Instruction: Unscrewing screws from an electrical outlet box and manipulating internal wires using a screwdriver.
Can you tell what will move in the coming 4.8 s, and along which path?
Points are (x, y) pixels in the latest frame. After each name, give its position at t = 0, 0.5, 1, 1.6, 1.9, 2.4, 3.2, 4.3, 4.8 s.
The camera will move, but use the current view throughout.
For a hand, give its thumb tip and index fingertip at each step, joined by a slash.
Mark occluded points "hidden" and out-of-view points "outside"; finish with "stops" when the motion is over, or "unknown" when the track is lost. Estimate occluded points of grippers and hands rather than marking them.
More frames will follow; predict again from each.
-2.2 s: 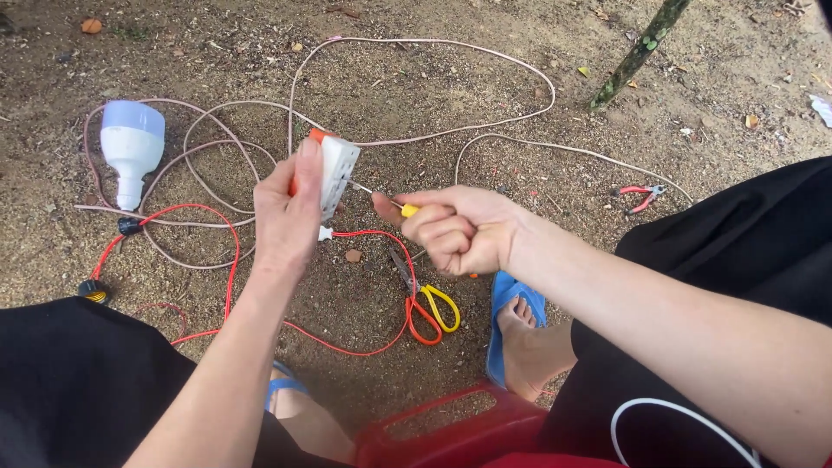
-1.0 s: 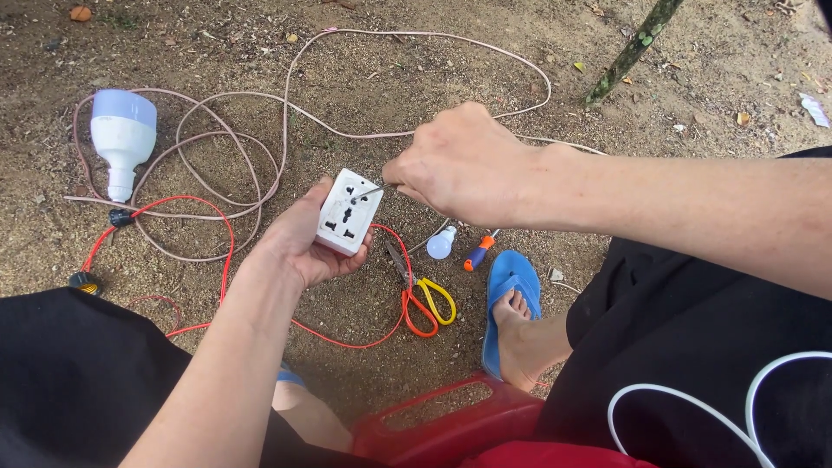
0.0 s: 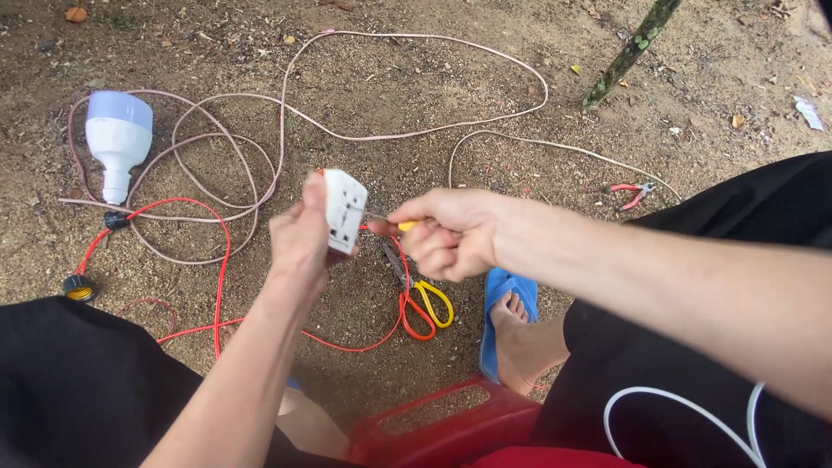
white and orange outlet box: (342, 211) (297, 172) (298, 183) (322, 211) (325, 210) (327, 215) (335, 220) (325, 228) (305, 205)
yellow and red screwdriver: (403, 225) (372, 210) (345, 215) (370, 188) (369, 205) (363, 207) (363, 209) (355, 225) (357, 203)
left hand: (310, 176)/(335, 207) (231, 128)/(296, 139) (259, 161)/(285, 161) (284, 189)/(321, 195) (289, 190)/(328, 198) (289, 193)/(330, 202) (297, 196)/(335, 207) (289, 197)/(310, 213) (269, 186)/(298, 196)
right hand: (392, 220)/(381, 230) (357, 199)/(353, 211) (339, 205)/(363, 208) (379, 191)/(379, 198) (374, 203)/(371, 209) (367, 204)/(366, 210) (372, 210)/(373, 211) (362, 219)/(360, 245) (366, 199)/(384, 199)

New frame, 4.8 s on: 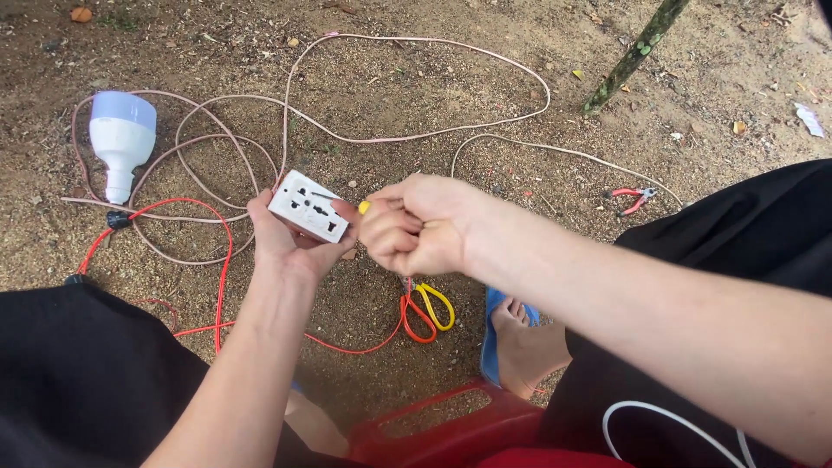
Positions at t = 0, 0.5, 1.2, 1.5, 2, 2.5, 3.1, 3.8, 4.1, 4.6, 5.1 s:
white and orange outlet box: (309, 208) (331, 214) (343, 224) (334, 224) (296, 200) (298, 195) (325, 205) (332, 210) (330, 217) (299, 181) (316, 196)
yellow and red screwdriver: (363, 207) (370, 196) (367, 204) (363, 213) (336, 219) (360, 198) (357, 170) (360, 183) (353, 203) (358, 218) (390, 177)
left hand: (274, 189)/(302, 198) (291, 195)/(329, 202) (305, 200)/(341, 211) (299, 192)/(332, 207) (259, 181)/(284, 183) (253, 187)/(297, 187) (280, 190)/(318, 196) (296, 188)/(331, 194) (296, 191)/(329, 195) (266, 150)/(277, 159) (271, 176)/(318, 179)
right hand: (371, 202)/(390, 203) (371, 203)/(379, 210) (376, 208)/(394, 210) (368, 207)/(388, 221) (336, 216)/(356, 215) (348, 185)/(347, 211) (356, 185)/(347, 183) (363, 185)/(354, 197) (362, 206)/(349, 213) (357, 213)/(385, 210) (392, 178)/(389, 184)

